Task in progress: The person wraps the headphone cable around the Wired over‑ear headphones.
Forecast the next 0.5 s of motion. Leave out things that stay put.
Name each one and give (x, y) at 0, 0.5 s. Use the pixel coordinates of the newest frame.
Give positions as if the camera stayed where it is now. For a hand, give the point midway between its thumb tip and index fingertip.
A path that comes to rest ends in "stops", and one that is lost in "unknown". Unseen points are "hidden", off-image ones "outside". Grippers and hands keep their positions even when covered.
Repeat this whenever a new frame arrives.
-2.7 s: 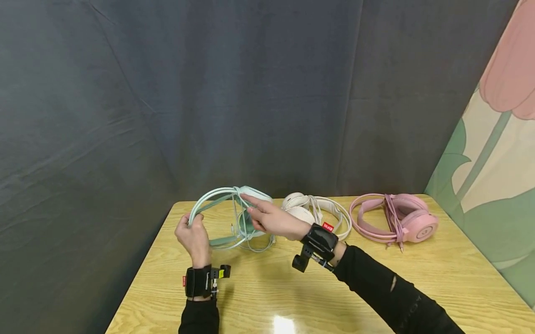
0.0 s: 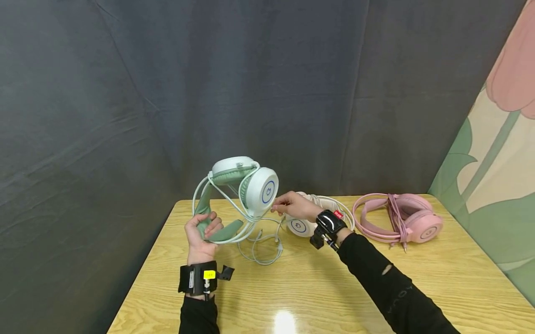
right hand: (280, 211) (290, 209)

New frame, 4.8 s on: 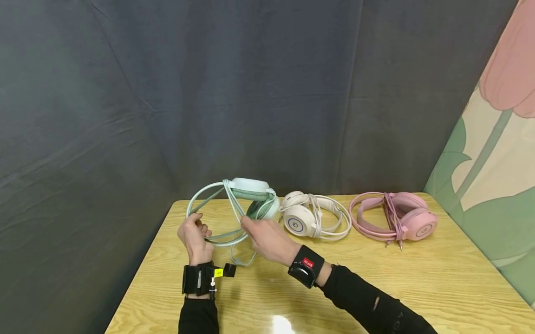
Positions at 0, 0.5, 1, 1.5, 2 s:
mint green wired over-ear headphones: (235, 207) (227, 203) (223, 198) (220, 195) (223, 194)
right hand: (251, 231) (258, 235) (267, 231) (275, 225) (275, 222)

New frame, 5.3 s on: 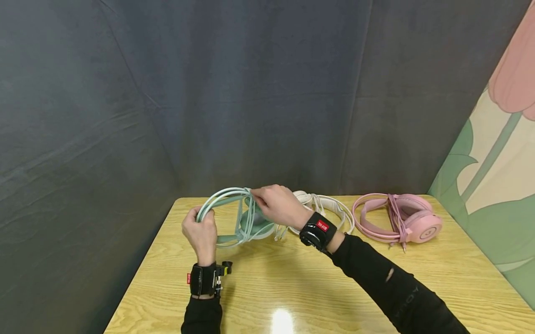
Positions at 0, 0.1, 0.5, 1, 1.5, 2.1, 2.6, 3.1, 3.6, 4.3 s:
mint green wired over-ear headphones: (242, 216) (242, 215) (235, 210) (234, 204) (229, 198) (226, 195) (220, 191) (238, 194) (251, 204) (253, 217)
left hand: (216, 211) (215, 210) (209, 211) (206, 213) (201, 218) (200, 217) (198, 218) (215, 216) (225, 215) (228, 214)
right hand: (258, 198) (256, 196) (250, 199) (245, 206) (249, 215) (261, 227) (269, 225) (271, 223) (284, 195) (284, 204)

